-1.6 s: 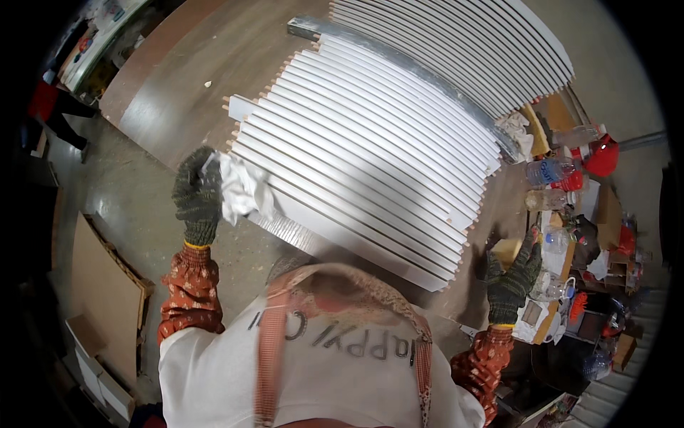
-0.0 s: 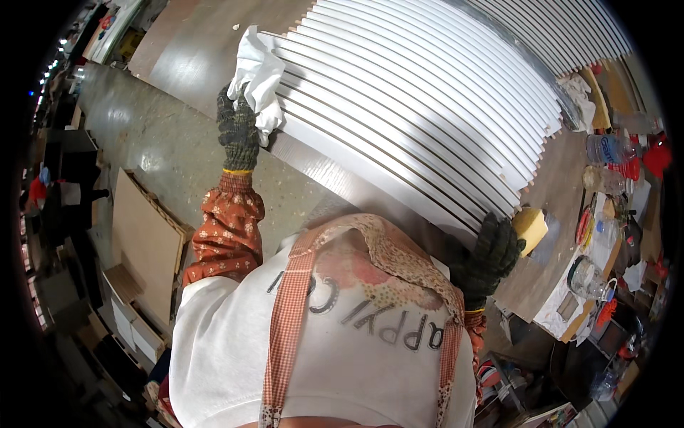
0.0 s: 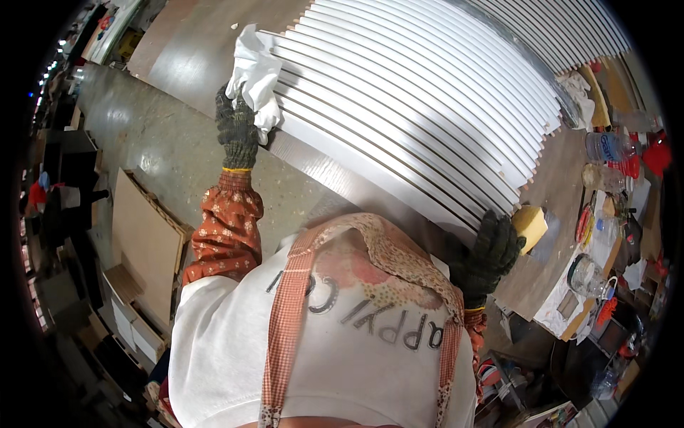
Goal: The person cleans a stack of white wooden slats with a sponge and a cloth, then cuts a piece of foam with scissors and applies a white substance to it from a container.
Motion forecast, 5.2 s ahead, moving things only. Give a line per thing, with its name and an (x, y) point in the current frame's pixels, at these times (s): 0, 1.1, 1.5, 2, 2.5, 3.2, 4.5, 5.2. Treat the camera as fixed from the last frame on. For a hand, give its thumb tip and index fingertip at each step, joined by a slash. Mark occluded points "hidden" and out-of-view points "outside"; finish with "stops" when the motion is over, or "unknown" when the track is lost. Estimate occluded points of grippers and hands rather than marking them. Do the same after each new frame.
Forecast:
white cloth: (256, 78) (533, 146) (516, 141) (490, 172) (509, 201) (488, 241) (488, 241) hidden
small yellow sponge: (529, 226) (574, 333) (582, 317) (608, 284) (604, 289) (604, 289) hidden hidden
left hand: (242, 92)/(237, 83) (552, 142)/(576, 75) (525, 120)/(536, 29) (358, 227)/(412, 155) (355, 283)/(387, 275) (347, 306)/(344, 301) (368, 276)/(362, 257) (369, 228)/(366, 213)
right hand: (453, 232)/(491, 211) (564, 336)/(587, 328) (574, 325)/(591, 319) (583, 281)/(610, 284) (545, 327)/(569, 315) (475, 324)/(486, 304) (393, 264)/(390, 250) (432, 157)/(431, 160)

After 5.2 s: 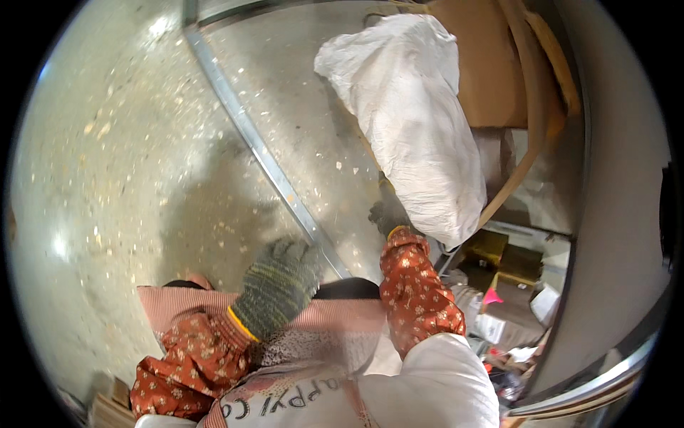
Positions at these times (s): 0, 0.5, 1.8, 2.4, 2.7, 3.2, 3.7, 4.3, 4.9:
white woven sack: (411, 123) (422, 119) (465, 129) (462, 148) (462, 165) (459, 167) (443, 162) (486, 165) (486, 165)
red plastic bag: hidden hidden (435, 143) (446, 132) (470, 125) (465, 122) (459, 124) (454, 165) (454, 165)
brown cardboard box: hidden (399, 149) (399, 149) (399, 149) (399, 149) (399, 149) (397, 130) (405, 130) (393, 118)
large yellow foam block: hidden hidden hidden hidden hidden hidden hidden (434, 119) (410, 97)
left hand: (313, 275)/(315, 249) (292, 281)/(303, 252) (385, 145)/(411, 138) (390, 112)/(417, 105) (397, 123)/(418, 120) (413, 127)/(430, 127) (409, 105)/(421, 100) (441, 107)/(444, 104) (441, 108)/(449, 107)
right hand: (377, 185)/(371, 187) (384, 165)/(405, 158) (443, 150)/(451, 127) (443, 113)/(451, 93) (477, 121)/(486, 108) (476, 122)/(484, 111) (473, 132)/(479, 122) (456, 164)/(460, 152) (408, 119)/(411, 109)

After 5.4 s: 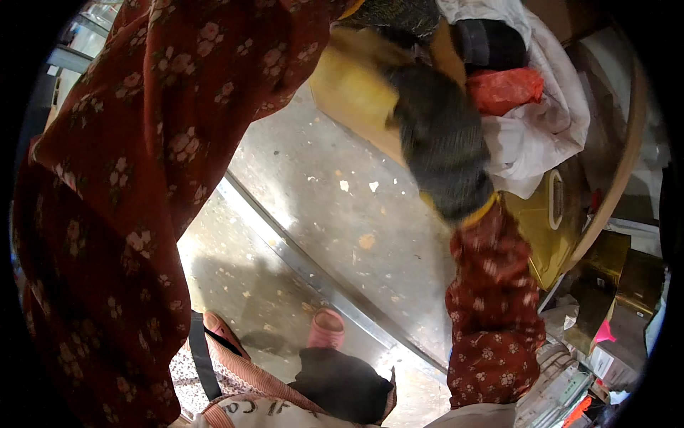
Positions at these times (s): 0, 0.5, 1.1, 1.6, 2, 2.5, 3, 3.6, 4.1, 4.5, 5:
white woven sack: (545, 112) (545, 112) (545, 112) (408, 31) (417, 39) (356, 29) (267, 105) (382, 99) (257, 100) stops
brown cardboard box: (374, 118) (378, 135) (378, 135) (378, 135) (378, 135) (378, 135) hidden hidden hidden hidden hidden
large yellow foam block: (353, 91) (287, 241) (194, 246) (171, 232) (183, 239) (183, 246) (179, 241) (177, 243) (169, 212) (138, 198) (112, 242)
left hand: (413, 32)/(429, 30) (271, 108)/(295, 92) (170, 256)/(191, 216) (154, 247)/(169, 215) (166, 252)/(180, 216) (171, 259)/(177, 221) (165, 255)/(175, 216) (159, 258)/(172, 217) (164, 244)/(156, 186) (131, 236)/(120, 190) (135, 290)/(139, 266)
right hand: (398, 167)/(397, 121) (328, 274)/(315, 247) (299, 264)/(279, 219) (629, 186)/(639, 167) (607, 253)/(628, 229) (478, 75)/(483, 71) (377, 178)/(366, 109) (507, 123)/(532, 89) (394, 156)/(405, 102) (152, 182)/(165, 144) (106, 234)/(118, 210)

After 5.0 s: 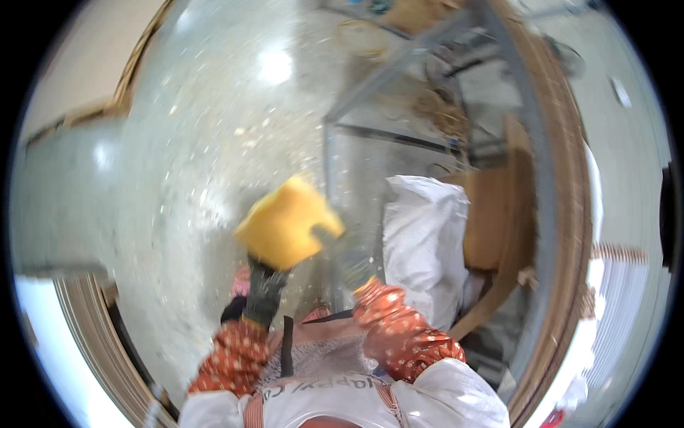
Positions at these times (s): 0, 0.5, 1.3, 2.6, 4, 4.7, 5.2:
small yellow sponge: hidden (555, 422) (555, 422) (534, 368) (516, 340) stops
large yellow foam block: (286, 223) (299, 166) (451, 353) (467, 372) (498, 363) (518, 376) (514, 379)
red and yellow handled scissors: hidden hidden (485, 368) (485, 368) (452, 415) (464, 406) (472, 404)
left hand: (277, 264)/(259, 237) (271, 194)/(274, 149) (437, 371)/(450, 340) (462, 385)/(467, 360) (478, 366)/(495, 366) (498, 381)/(516, 376) (502, 383)/(511, 375)
right hand: (314, 227)/(323, 214) (352, 262)/(391, 205) (455, 359)/(469, 361) (506, 346)/(514, 343) (436, 416)/(445, 405) (458, 407)/(463, 393) (470, 405)/(472, 388)

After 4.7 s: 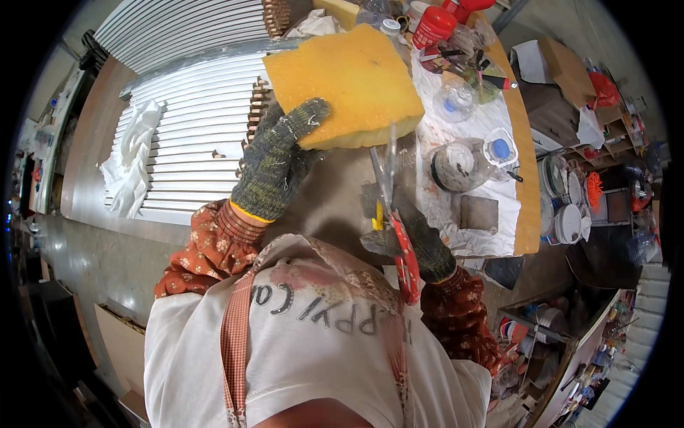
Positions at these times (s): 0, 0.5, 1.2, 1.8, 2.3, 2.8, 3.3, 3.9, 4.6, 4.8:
large yellow foam block: (342, 88) (358, 94) (351, 103) (347, 99) (339, 95) (348, 104) (351, 110) (338, 107) (345, 120) (342, 119)
red and yellow handled scissors: (392, 214) (385, 204) (381, 196) (374, 188) (366, 185) (374, 186) (371, 178) (361, 172) (371, 173) (371, 167)
left hand: (323, 149)/(324, 101) (329, 141)/(335, 107) (314, 154)/(342, 125) (327, 144)/(326, 114) (316, 117)/(310, 91) (320, 119)/(330, 89) (324, 137)/(343, 107) (328, 104)/(328, 89) (349, 125)/(346, 101) (353, 122)/(350, 100)
right hand: (376, 231)/(380, 194) (359, 220)/(369, 181) (364, 219)/(366, 186) (355, 212)/(361, 191) (353, 202)/(354, 184) (351, 214)/(364, 177) (358, 194)/(358, 174) (349, 195)/(352, 172) (375, 186)/(379, 171) (369, 187)/(368, 171)

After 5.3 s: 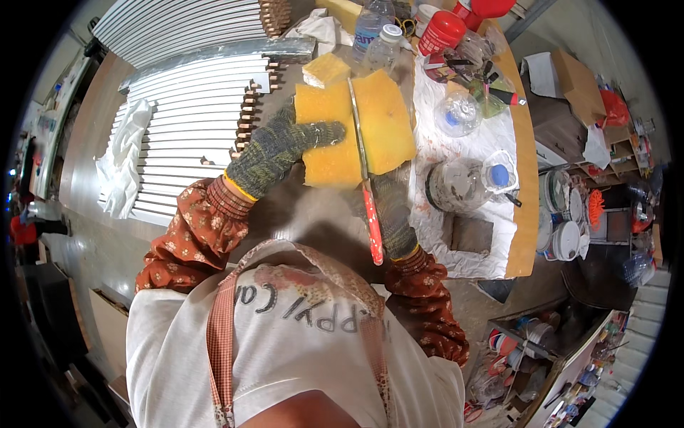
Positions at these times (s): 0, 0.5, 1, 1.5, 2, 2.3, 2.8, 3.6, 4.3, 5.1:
large yellow foam block: (328, 135) (309, 126) (291, 121) (294, 146) (284, 153) (273, 137) (240, 131) (345, 184) (353, 200) (340, 176)
narrow yellow foam piece: (384, 121) (355, 94) (397, 94) (411, 142) (390, 108) (343, 118) stops
red and yellow handled scissors: (366, 180) (356, 177) (365, 170) (368, 180) (378, 177) (358, 181) (363, 200) (353, 265) stops
left hand: (338, 132)/(337, 110) (307, 140)/(311, 112) (278, 127)/(287, 101) (283, 137)/(299, 118) (278, 131)/(296, 125) (261, 131)/(277, 108) (237, 131)/(248, 102) (307, 210)/(299, 101) (329, 199)/(307, 121) (313, 196)/(283, 128)
right hand: (349, 203)/(344, 185) (340, 192)/(347, 175) (380, 179)/(359, 160) (383, 183)/(368, 163) (389, 181)/(361, 172) (348, 198)/(359, 175) (380, 210)/(387, 186) (342, 213)/(330, 168) (355, 218)/(360, 186) (335, 216)/(353, 160)

